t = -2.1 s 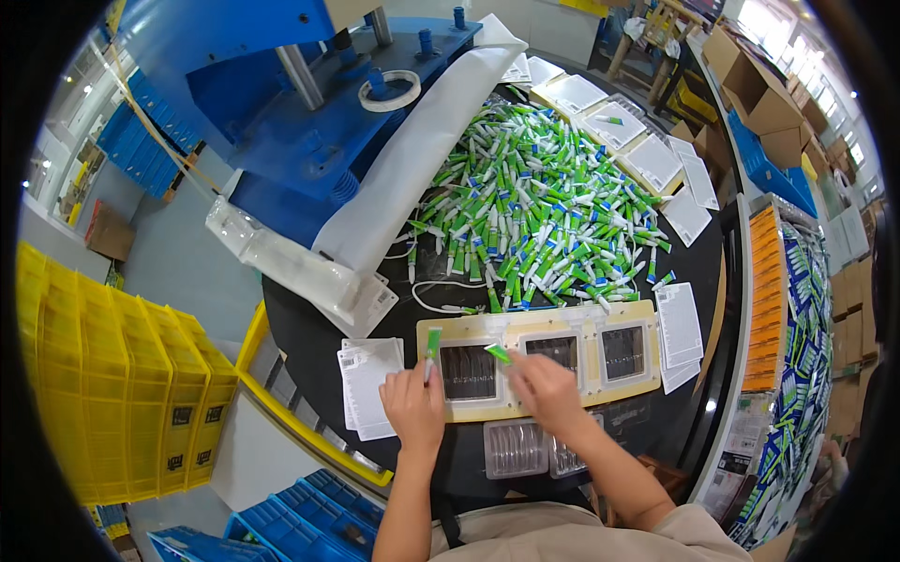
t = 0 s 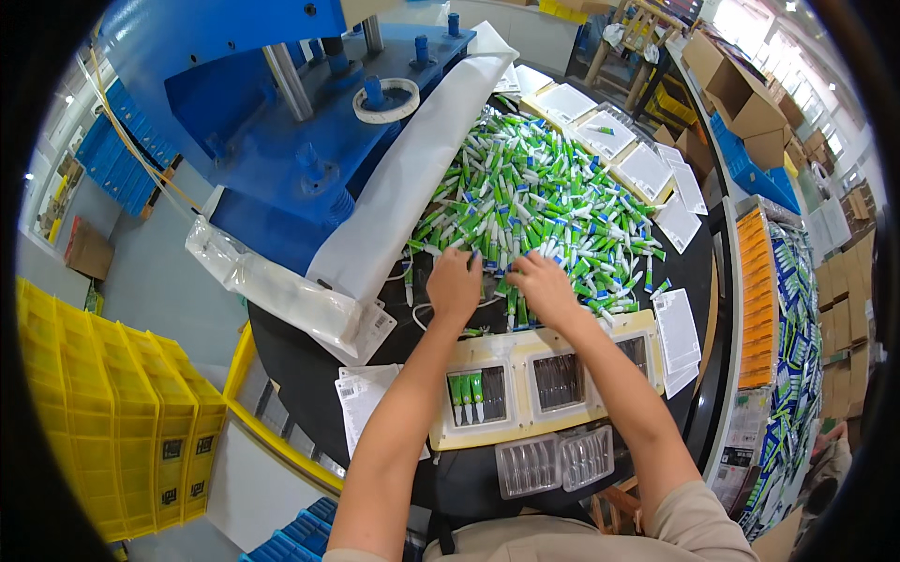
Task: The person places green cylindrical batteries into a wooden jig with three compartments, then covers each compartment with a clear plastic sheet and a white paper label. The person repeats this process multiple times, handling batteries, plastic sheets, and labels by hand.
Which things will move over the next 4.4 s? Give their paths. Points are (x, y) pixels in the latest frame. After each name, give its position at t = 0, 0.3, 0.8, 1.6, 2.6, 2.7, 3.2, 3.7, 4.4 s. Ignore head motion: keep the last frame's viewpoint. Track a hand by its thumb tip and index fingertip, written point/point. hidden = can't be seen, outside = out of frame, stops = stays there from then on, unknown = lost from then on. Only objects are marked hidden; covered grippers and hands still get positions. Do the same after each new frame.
green and white tube: hidden (433, 363) (488, 384) (489, 392) stops
green and white tube: hidden (528, 362) (514, 386) (499, 389) stops
green and white tube: hidden hidden hidden hidden hidden hidden hidden (591, 322) (595, 358)
left hand: (483, 253)/(468, 261) (431, 372)/(439, 362) (496, 402)/(487, 387) (497, 321)/(484, 315) (532, 395)/(531, 379) (536, 395)/(536, 381) (534, 379)/(523, 359) (523, 303)/(506, 296) (538, 391)/(534, 374)
right hand: (521, 286)/(511, 281) (538, 380)/(526, 353) (517, 404)/(517, 389) (511, 308)/(530, 310) (562, 404)/(555, 388) (553, 403)/(547, 385) (563, 323)/(565, 314) (573, 321)/(575, 316) (593, 368)/(593, 352)

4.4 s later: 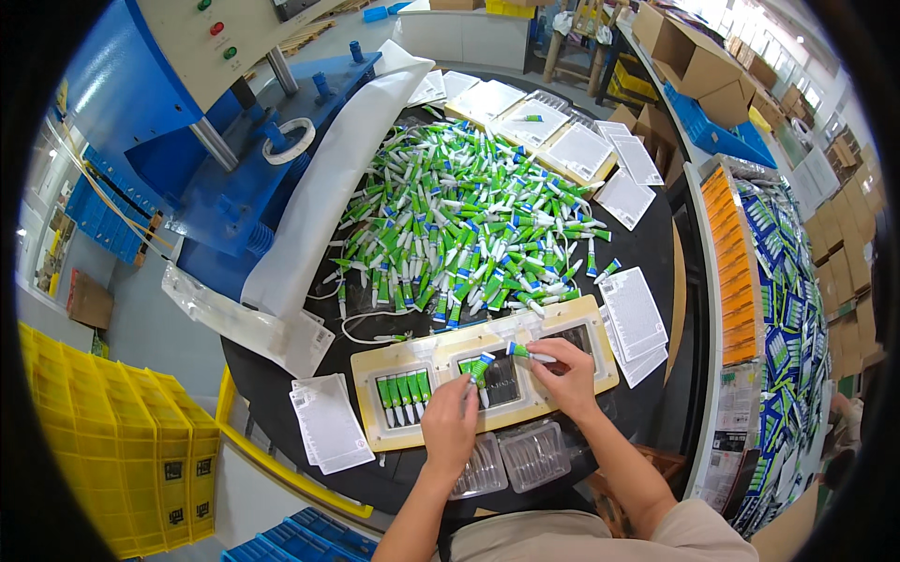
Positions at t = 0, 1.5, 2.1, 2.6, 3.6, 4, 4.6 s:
green and white tube: (527, 353) (501, 372) stops
green and white tube: hidden hidden hidden hidden (479, 306) (565, 348) (559, 344)
green and white tube: hidden hidden hidden hidden (574, 283) (575, 342) (572, 343)
left hand: (472, 390)/(465, 374) (494, 409)/(485, 382) (502, 412)/(495, 380) (501, 412)/(502, 382) (480, 322)/(479, 308) (536, 384)/(546, 362) (546, 390)/(547, 363)
right hand: (530, 363)/(527, 346) (532, 312)/(534, 299) (527, 383)/(524, 372) (523, 404)/(514, 383) (563, 315)/(557, 296) (559, 368)/(561, 353) (554, 374)/(557, 359)

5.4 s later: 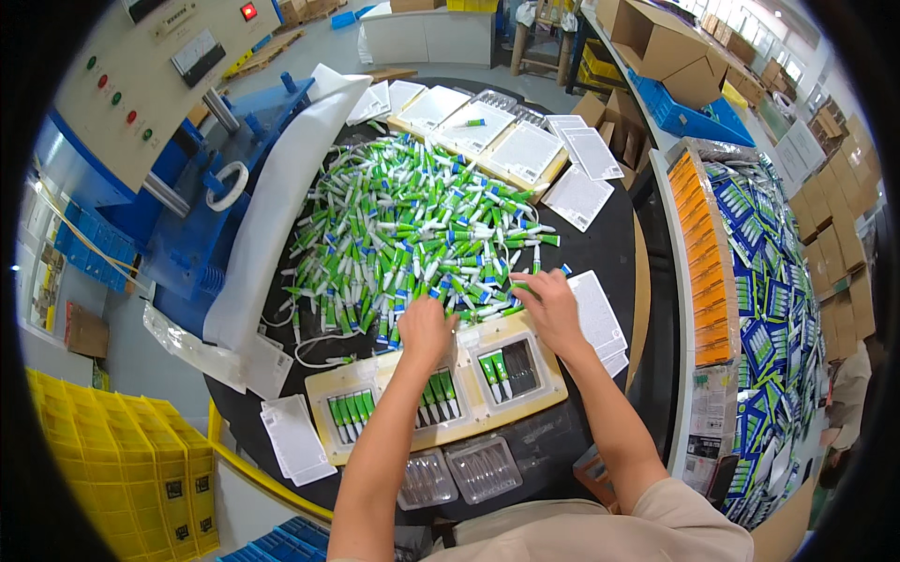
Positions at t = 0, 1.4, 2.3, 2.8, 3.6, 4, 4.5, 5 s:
green and white tube: hidden hidden (542, 332) (526, 354) stops
left hand: (455, 319)/(438, 322) (506, 395)/(511, 377) unknown
right hand: (512, 300)/(514, 286) (523, 380)/(521, 363) (545, 340)/(547, 324) (530, 373)/(526, 358) (518, 379)/(518, 360) (521, 377)/(517, 357) (526, 374)/(529, 353) (520, 380)/(524, 368)

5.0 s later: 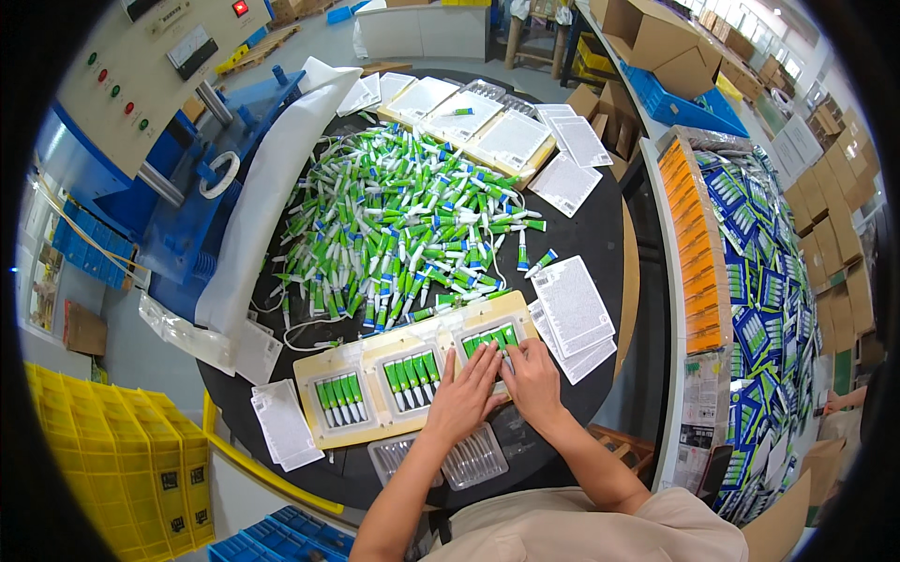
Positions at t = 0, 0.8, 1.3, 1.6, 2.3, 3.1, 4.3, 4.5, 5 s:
left hand: (504, 397)/(497, 355) (501, 399)/(494, 358) (499, 400)/(492, 357) (499, 399)/(491, 356) (499, 399)/(497, 358) (500, 380)/(499, 376) (484, 394)/(484, 365) stops
right hand: (506, 365)/(510, 352) (511, 361)/(518, 354) (504, 369)/(508, 354) (500, 365)/(503, 340) (506, 365)/(514, 354) (531, 359)/(537, 351) (491, 369)/(503, 364) (494, 366)/(506, 361) (499, 360)/(506, 357)

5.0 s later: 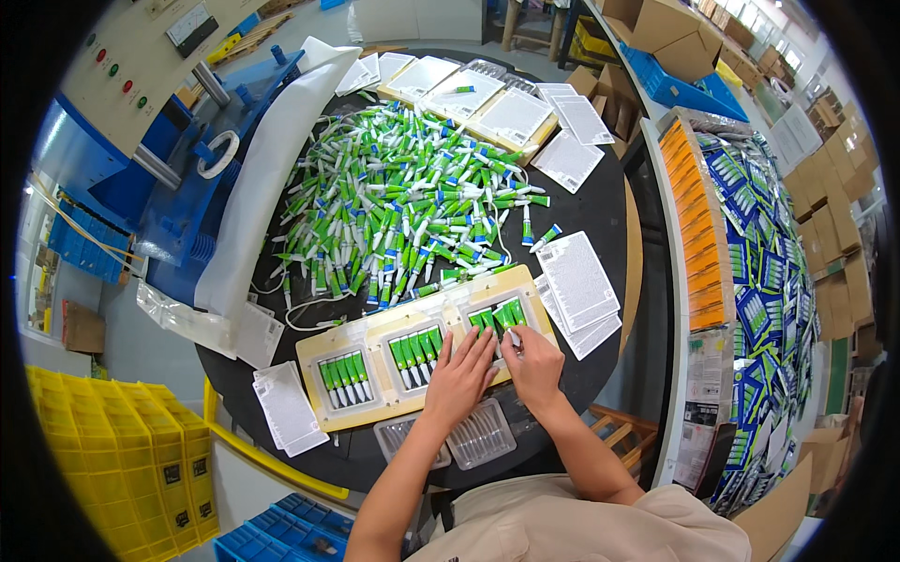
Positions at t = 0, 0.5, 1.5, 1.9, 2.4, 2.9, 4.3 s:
white printed backing card: (578, 280) (578, 280) (578, 280) (578, 280) (578, 280) (565, 274) (511, 347)
left hand: (495, 370)/(492, 339) (492, 369)/(488, 341) (493, 373)/(492, 340) (496, 376)/(490, 337) (497, 380)/(490, 336) (511, 363)/(505, 320) (318, 435)/(305, 415)
right hand: (505, 336)/(512, 332) (501, 336)/(509, 332) (502, 341)/(505, 325) (508, 342)/(507, 322) (508, 345)/(504, 317) (579, 310)/(569, 286) (530, 382)/(521, 360)

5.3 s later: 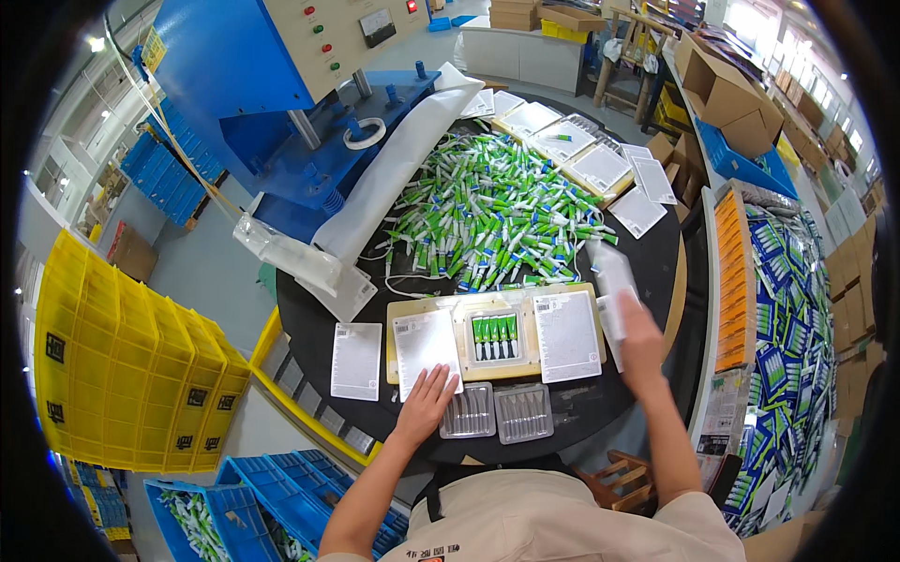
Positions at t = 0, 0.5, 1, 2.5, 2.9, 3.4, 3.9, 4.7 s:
white printed backing card: (427, 353) (426, 347) (425, 347) (410, 343) stops
white printed backing card: (613, 281) (499, 342) (496, 343) (482, 342) stops
white-backed blister pack of tubes: (599, 167) (599, 167) (599, 167) (599, 167) (599, 167) (599, 167) (501, 348) (611, 320)
left hand: (443, 399)/(454, 376) (440, 393)/(453, 374) (451, 399)/(450, 364) (326, 406)/(337, 398) (348, 449)/(365, 441) (377, 448)/(398, 441) (342, 396)/(356, 383) (314, 374)/(314, 373)
right hand: (626, 327)/(623, 299) (494, 377)/(489, 351) (497, 386)/(487, 338) (678, 317)/(671, 320) (667, 345)/(657, 347) (628, 396)/(625, 397) (522, 386)/(505, 364) (636, 351)/(631, 323)

